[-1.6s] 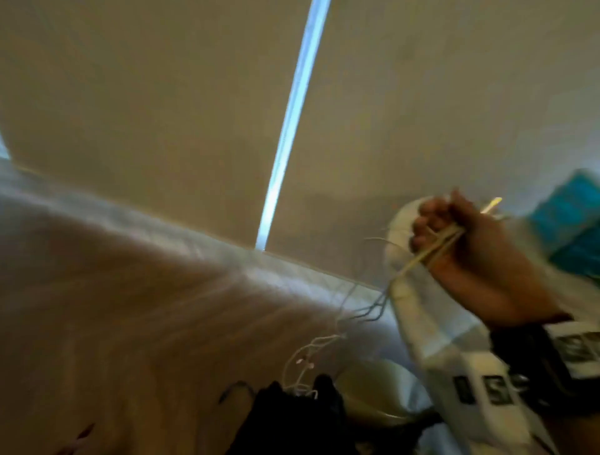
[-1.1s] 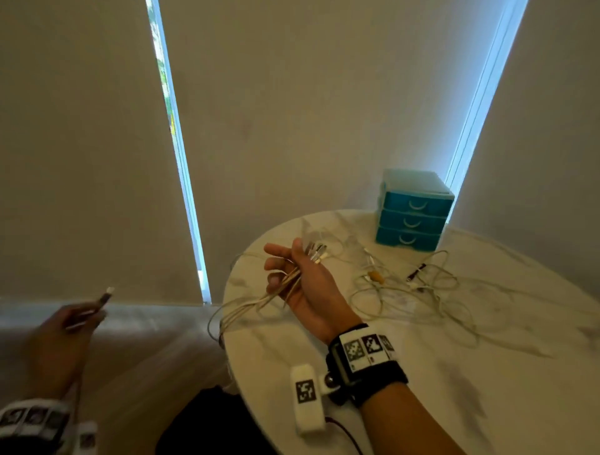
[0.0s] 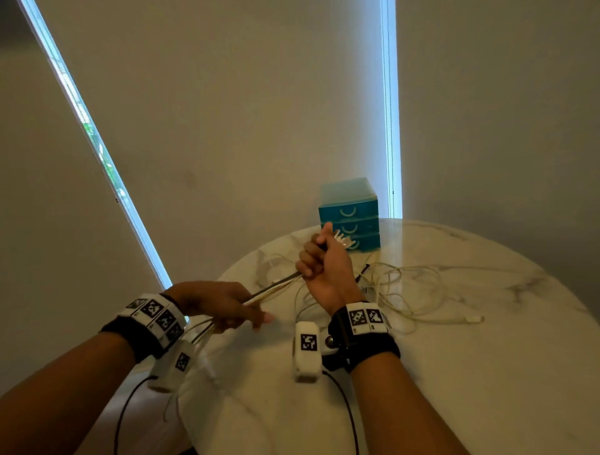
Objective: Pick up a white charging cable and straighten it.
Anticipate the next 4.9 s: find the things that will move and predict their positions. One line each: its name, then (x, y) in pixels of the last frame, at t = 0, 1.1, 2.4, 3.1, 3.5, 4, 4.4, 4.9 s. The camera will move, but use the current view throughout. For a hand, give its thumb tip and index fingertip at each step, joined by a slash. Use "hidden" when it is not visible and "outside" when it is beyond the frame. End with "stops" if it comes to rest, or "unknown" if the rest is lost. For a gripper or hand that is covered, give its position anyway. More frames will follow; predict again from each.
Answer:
bundle of data cables: (284, 282) (343, 259) (294, 242) (284, 249) (273, 222) (289, 221) (256, 222) (301, 233)
white charging cable: (431, 320) (431, 320) (363, 298) (354, 183) (315, 171) (289, 217) (272, 274) (329, 250)
left hand: (272, 316)/(253, 328) (340, 214)/(366, 249) (308, 231)/(303, 249) (309, 258)/(297, 260) (272, 218)/(286, 231) (281, 213)/(292, 239) (272, 212)/(266, 234) (310, 225)/(321, 246)
right hand: (326, 224)/(319, 245) (342, 216)/(335, 224) (353, 284)/(357, 270) (369, 104)/(373, 103) (337, 111)/(337, 112) (294, 215)/(311, 209) (357, 255)/(356, 253) (323, 228)/(332, 225)

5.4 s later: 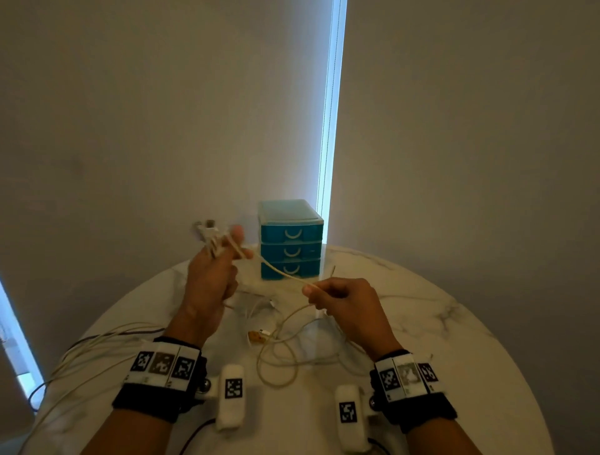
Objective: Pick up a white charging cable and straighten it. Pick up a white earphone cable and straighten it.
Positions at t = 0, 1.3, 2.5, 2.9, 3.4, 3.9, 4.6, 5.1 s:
bundle of data cables: (212, 242) (284, 272) (6, 120) (135, 190) (242, 286) (215, 222) (236, 240) (306, 289)
white charging cable: (279, 271) (301, 318) hidden hidden hidden hidden hidden hidden
thin white earphone cable: hidden hidden (261, 308) (261, 308) (261, 308) (259, 279) (286, 272) (341, 284)
left hand: (235, 229)/(243, 244) (314, 274)/(305, 284) (55, 144)/outside (168, 199)/(149, 220) (261, 320)/(241, 306) (257, 227)/(240, 246) (275, 234)/(266, 255) (334, 310)/(331, 309)
right hand: (308, 288)/(307, 293) (314, 285)/(312, 282) (338, 304)/(334, 307) (330, 300)/(326, 299) (308, 299)/(310, 295) (283, 318)/(287, 316) (280, 310)/(279, 305) (353, 266)/(349, 263)

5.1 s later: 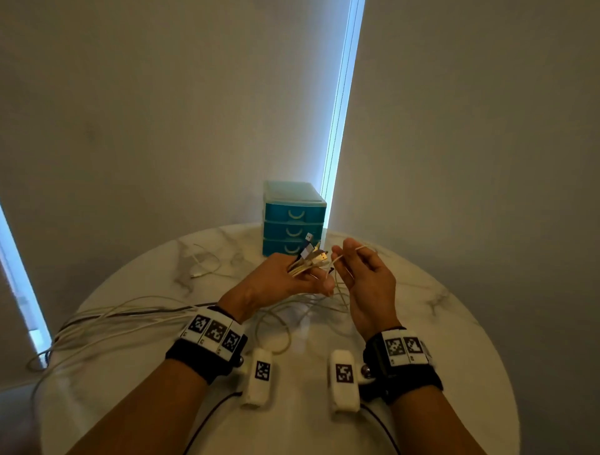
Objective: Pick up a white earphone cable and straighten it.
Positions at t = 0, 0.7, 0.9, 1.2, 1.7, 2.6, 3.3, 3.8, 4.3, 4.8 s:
bundle of data cables: (305, 263) (293, 255) (291, 253) (293, 260) (254, 226) (267, 231) (195, 168) (168, 148) (295, 244) (103, 108)
thin white earphone cable: (337, 261) (329, 253) (333, 252) (339, 255) (292, 249) (317, 227) (267, 211) (309, 231) (346, 259) (179, 98)
left hand: (329, 284)/(326, 283) (316, 252)/(320, 266) (319, 261)/(317, 275) (315, 279)/(316, 276) (289, 231)/(286, 231) (301, 229)/(297, 239) (217, 165)/(229, 176) (213, 153)/(197, 173) (323, 263)/(316, 262) (133, 109)/(152, 124)
right hand: (351, 245)/(348, 242) (353, 243)/(350, 242) (362, 243)/(357, 241) (380, 240)/(370, 239) (296, 274)/(306, 251) (344, 246)/(333, 238) (270, 284)/(292, 229) (342, 241)/(356, 232) (340, 234)/(358, 225) (318, 267)/(318, 261)

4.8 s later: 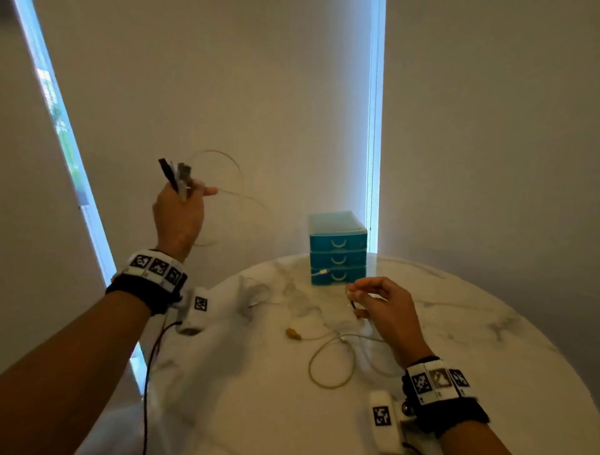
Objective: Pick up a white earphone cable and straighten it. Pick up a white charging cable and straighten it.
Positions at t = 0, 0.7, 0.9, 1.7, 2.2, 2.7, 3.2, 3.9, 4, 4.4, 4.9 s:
bundle of data cables: (178, 183) (174, 245) (243, 274) (327, 314) (272, 284) (303, 259) (313, 258) (180, 196) (165, 208) (266, 230) (324, 292)
white cable with yellow end: (294, 334) (294, 334) (294, 334) (371, 298) (332, 294) (331, 269) (323, 279) (292, 247) (284, 252) (311, 302) (341, 272)
left hand: (198, 180)/(211, 188) (198, 254)/(193, 266) (257, 284)/(247, 295) (337, 344)/(326, 340) (285, 304)/(270, 298) (322, 259)/(313, 277) (337, 259)/(331, 277) (200, 188)/(210, 198) (186, 199)/(196, 204) (297, 221)/(289, 245) (345, 310)/(335, 317)
right hand: (358, 294)/(358, 288) (349, 305)/(345, 303) (351, 304)/(347, 303) (391, 267)/(370, 271) (447, 288)/(434, 275) (339, 278)/(324, 288) (328, 280)/(317, 291) (362, 276)/(360, 291) (359, 274)/(355, 287) (366, 267)/(356, 278) (377, 260)/(359, 264)

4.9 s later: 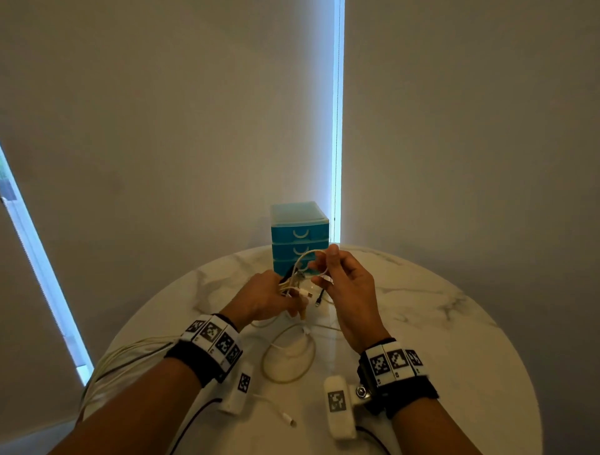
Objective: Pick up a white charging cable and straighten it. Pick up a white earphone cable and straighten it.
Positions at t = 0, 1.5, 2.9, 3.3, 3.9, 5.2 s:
bundle of data cables: (286, 284) (195, 243) (275, 270) (273, 259) (261, 266) (215, 243)
beige cable with black plug: (289, 352) (289, 352) (300, 308) (298, 276) (298, 326) hidden
left hand: (307, 301)/(298, 309) (220, 249)/(207, 267) (294, 269)/(288, 280) (292, 257)/(277, 277) (281, 255)/(283, 276) (233, 248)/(214, 260)
right hand: (337, 250)/(320, 254) (298, 303)/(304, 311) (305, 296)/(305, 297) (303, 273)/(314, 277) (316, 308)/(311, 301) (288, 290)/(286, 288)

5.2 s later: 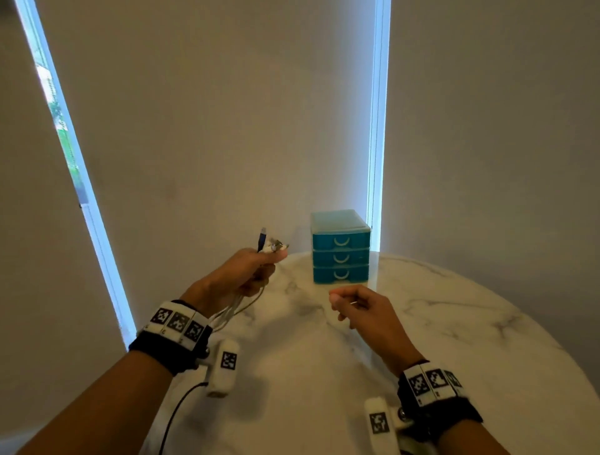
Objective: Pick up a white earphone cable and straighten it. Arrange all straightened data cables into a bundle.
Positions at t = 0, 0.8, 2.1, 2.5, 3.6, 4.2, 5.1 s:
bundle of data cables: (268, 249) (325, 308) (325, 343) (320, 333) (302, 276) (264, 281) (262, 333)
dark data cable: hidden hidden hidden (320, 328) hidden (274, 288) (251, 311)
left hand: (284, 254)/(267, 265) (335, 317)/(329, 320) (354, 349)/(347, 349) (258, 357)/(249, 362) (196, 245)/(179, 246) (131, 246)/(121, 239) (77, 286)/(89, 265)
right hand: (336, 297)/(334, 295) (344, 275)/(319, 280) (357, 273)/(340, 283) (411, 258)/(398, 268) (453, 255)/(447, 268) (419, 254)/(411, 267) (393, 260)/(384, 271)

